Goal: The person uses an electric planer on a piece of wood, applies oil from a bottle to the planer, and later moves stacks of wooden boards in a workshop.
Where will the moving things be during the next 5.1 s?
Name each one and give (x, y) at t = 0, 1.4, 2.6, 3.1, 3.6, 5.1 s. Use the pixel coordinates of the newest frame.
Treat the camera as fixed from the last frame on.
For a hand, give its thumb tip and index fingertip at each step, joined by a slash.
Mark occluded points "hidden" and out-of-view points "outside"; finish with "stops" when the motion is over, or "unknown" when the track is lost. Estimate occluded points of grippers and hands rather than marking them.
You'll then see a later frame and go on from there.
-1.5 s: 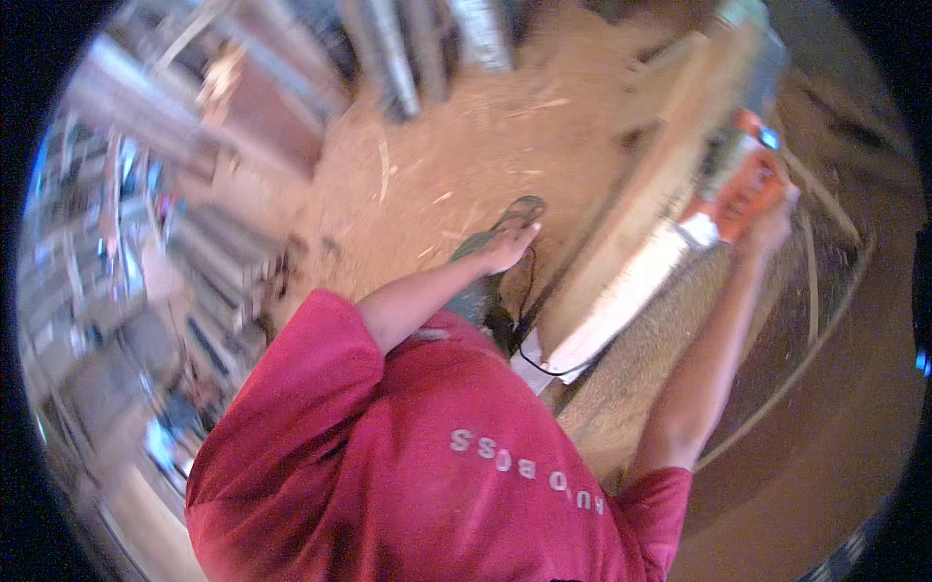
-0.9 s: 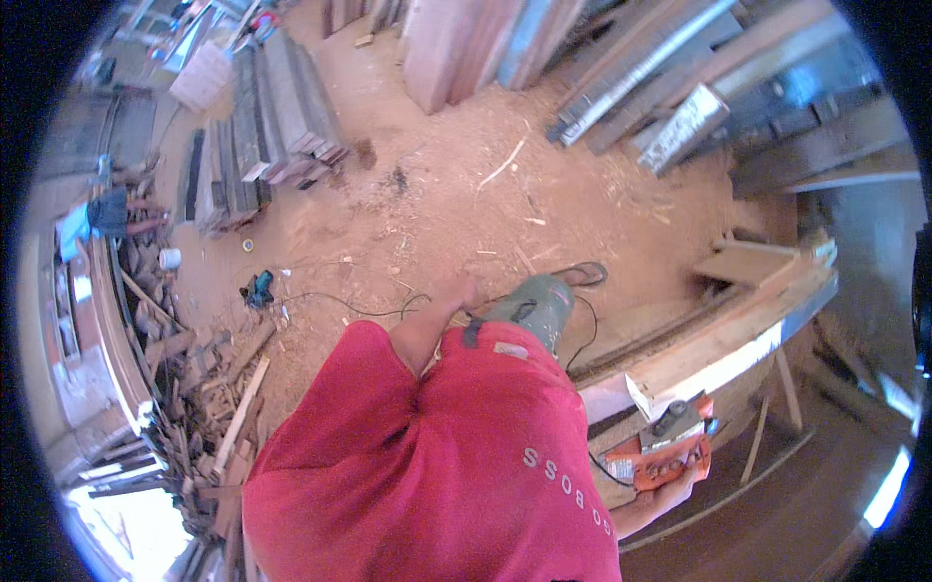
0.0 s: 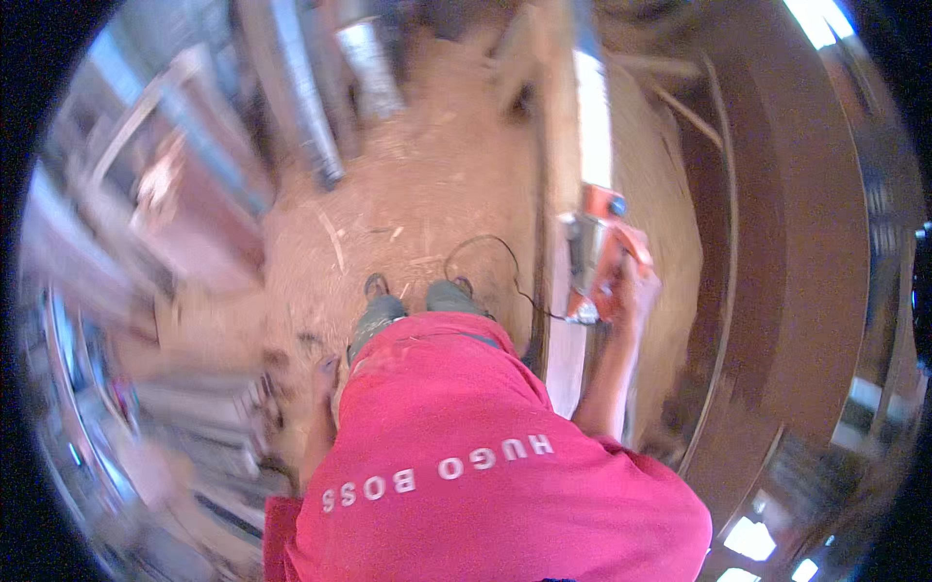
left hand: (338, 356)/(340, 360) (384, 270)/(380, 260) (390, 328)/(379, 318) (348, 400)/(345, 400) (341, 403)/(338, 402) (350, 436)/(355, 437)
right hand: (622, 255)/(617, 255) (578, 281)/(590, 268) (606, 283)/(611, 271) (558, 269)/(569, 254) (506, 263)/(518, 247) (452, 341)/(454, 326)

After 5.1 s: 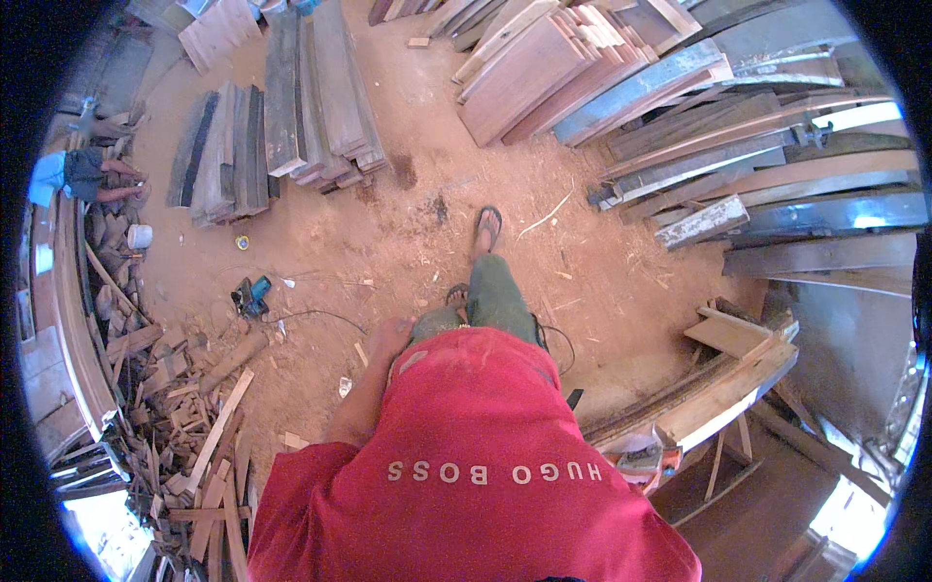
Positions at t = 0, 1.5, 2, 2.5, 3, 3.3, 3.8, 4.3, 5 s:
left hand: (411, 323)/(402, 322) (344, 57)/(338, 60) (346, 33)/(339, 40) outside outside outside outside outside outside
right hand: (543, 388)/(551, 383) (498, 43)/(505, 46) (461, 8)/(468, 9) outside outside outside outside outside outside

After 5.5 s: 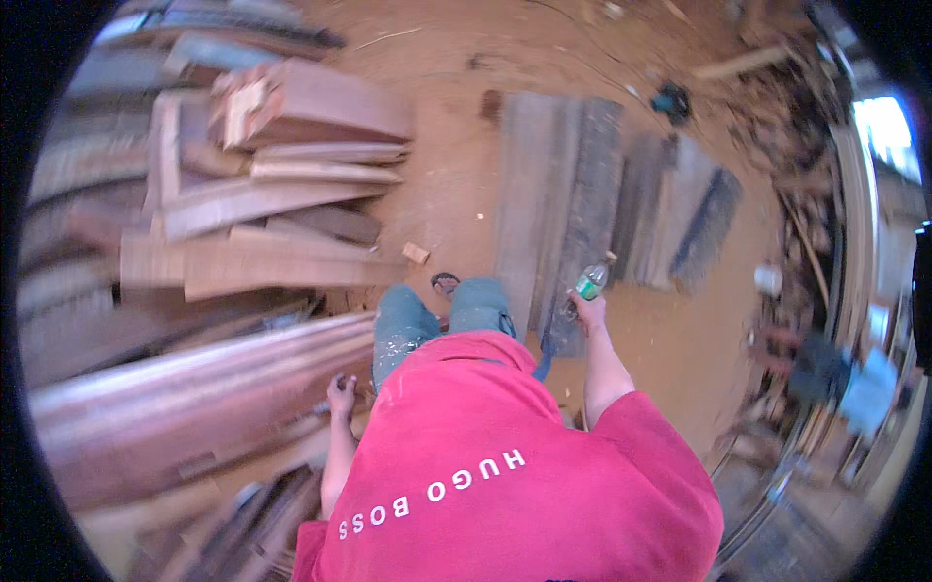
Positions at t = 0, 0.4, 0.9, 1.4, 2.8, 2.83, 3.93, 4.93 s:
plastic oil bottle with green label: (588, 287) (553, 312) (579, 120) (570, 61) outside outside outside outside
left hand: (355, 378)/(343, 374) (347, 275)/(340, 265) (399, 96)/(392, 93) (398, 28)/(394, 29) outside outside outside outside
right hand: (570, 294)/(580, 295) (533, 317)/(550, 321) (558, 120)/(579, 130) (556, 53)/(572, 71) outside outside outside outside

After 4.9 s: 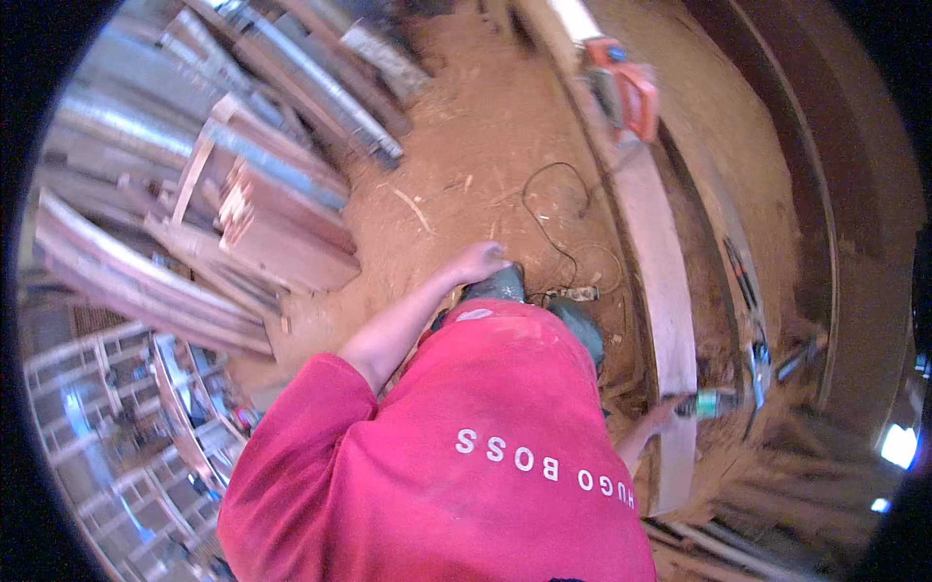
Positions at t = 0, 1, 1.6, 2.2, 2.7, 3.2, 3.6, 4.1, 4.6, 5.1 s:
orange electric planer: (622, 90) (621, 90) (577, 59) outside outside (438, 33) (435, 37) (439, 33) (443, 40) (435, 43)
plastic oil bottle with green label: (705, 404) (426, 252) (386, 166) (311, 194) (264, 151) (272, 22) outside outside outside outside
left hand: (512, 270)/(505, 255) (442, 243)/(425, 256) (400, 156)/(386, 170) (329, 189)/(306, 194) (281, 162)/(245, 152) (271, 32)/(289, 2) outside outside outside outside
right hand: (679, 395)/(687, 408) (634, 103)/(643, 93) (574, 53)/(581, 46) outside (424, 24)/(422, 22) (451, 23)/(416, 32) (458, 18)/(419, 20) (483, 20)/(447, 14) (480, 32)/(455, 24) (476, 36)/(449, 26)

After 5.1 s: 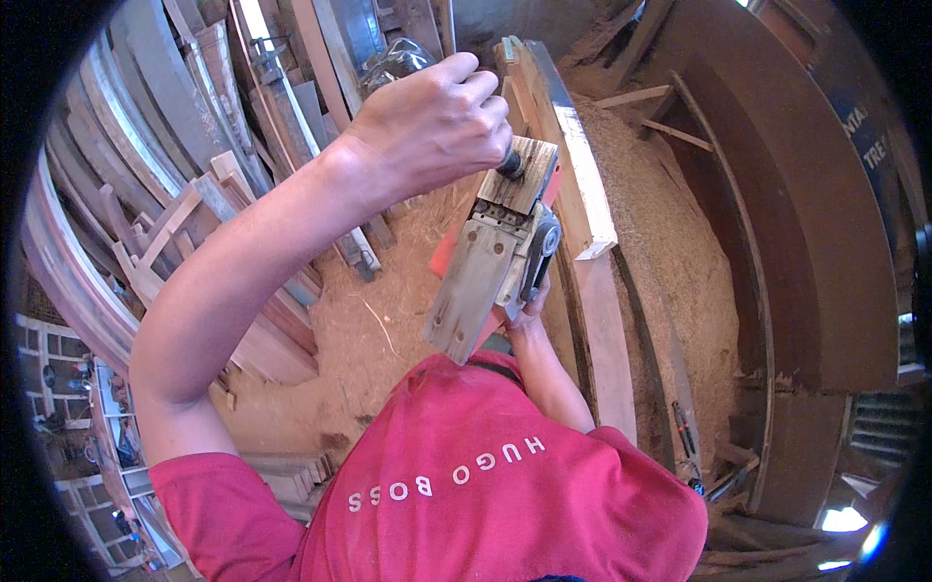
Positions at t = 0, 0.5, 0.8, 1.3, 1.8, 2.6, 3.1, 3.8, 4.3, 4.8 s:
orange electric planer: (497, 250) (498, 252) (501, 249) (497, 250) (507, 245) (517, 246) (527, 250) (643, 351) (653, 454) (662, 361)
plastic oil bottle with green label: (440, 106) (439, 109) (427, 126) (436, 99) (436, 135) (406, 211) (424, 219) (498, 278) (609, 298) (605, 293)
left hand: (473, 126)/(479, 116) (462, 127)/(464, 121) (458, 146)/(457, 141) (463, 123)/(459, 119) (426, 139)/(456, 117) (413, 230)/(425, 214) (413, 238)/(432, 220) (510, 280)/(501, 268) (620, 298)/(602, 289) (564, 291)/(561, 287)
right hand: (539, 262)/(515, 236) (532, 267)/(510, 237) (536, 267)/(514, 239) (536, 266)/(515, 236) (546, 263)/(530, 233) (558, 271)/(543, 241) (555, 276)/(550, 246) (641, 377)/(645, 369) (650, 480)/(656, 479) (667, 367)/(671, 370)

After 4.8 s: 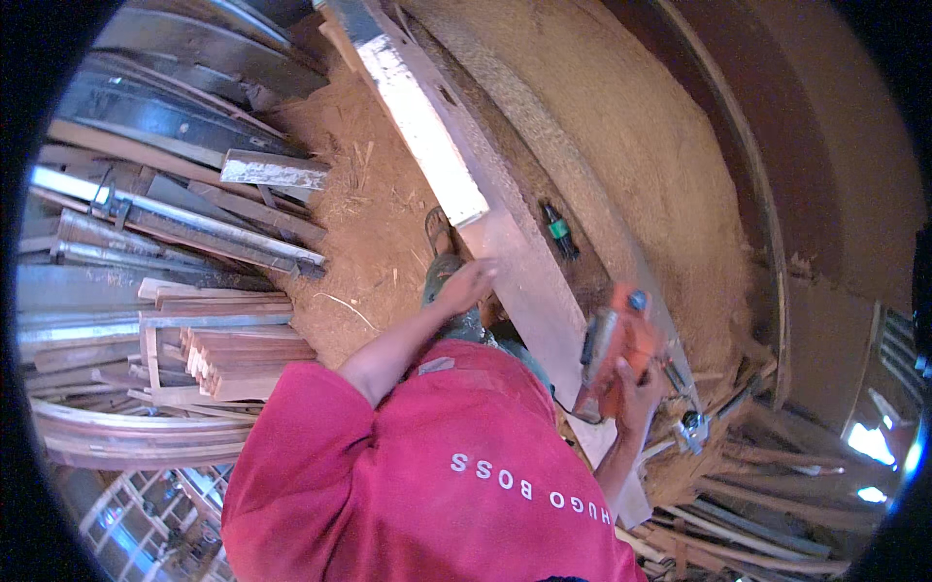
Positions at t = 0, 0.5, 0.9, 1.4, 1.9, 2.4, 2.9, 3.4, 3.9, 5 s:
orange electric planer: (617, 354) (438, 138) (369, 43) (465, 185) (383, 69) (408, 96) (494, 225) (403, 84) (337, 1) outside
black power cord: (455, 300) (455, 300) (455, 300) (482, 288) (424, 188) (364, 238) (408, 295) (379, 239) (341, 149) (350, 98)
left hand: (494, 273)/(494, 261) (375, 238)/(382, 248) (418, 219)/(420, 209) (495, 311)/(508, 293) (444, 270)/(446, 273) (364, 274)/(362, 277) (390, 291)/(381, 294) (351, 255)/(347, 257) (332, 200)/(332, 204) (345, 171)/(346, 176)
right hand: (622, 367)/(632, 359) (441, 156)/(448, 146) (360, 38)/(376, 29) (465, 209)/(483, 191) (372, 72)/(387, 68) (417, 71)/(429, 75) (517, 255)/(514, 269) (411, 80)/(415, 104) outside outside

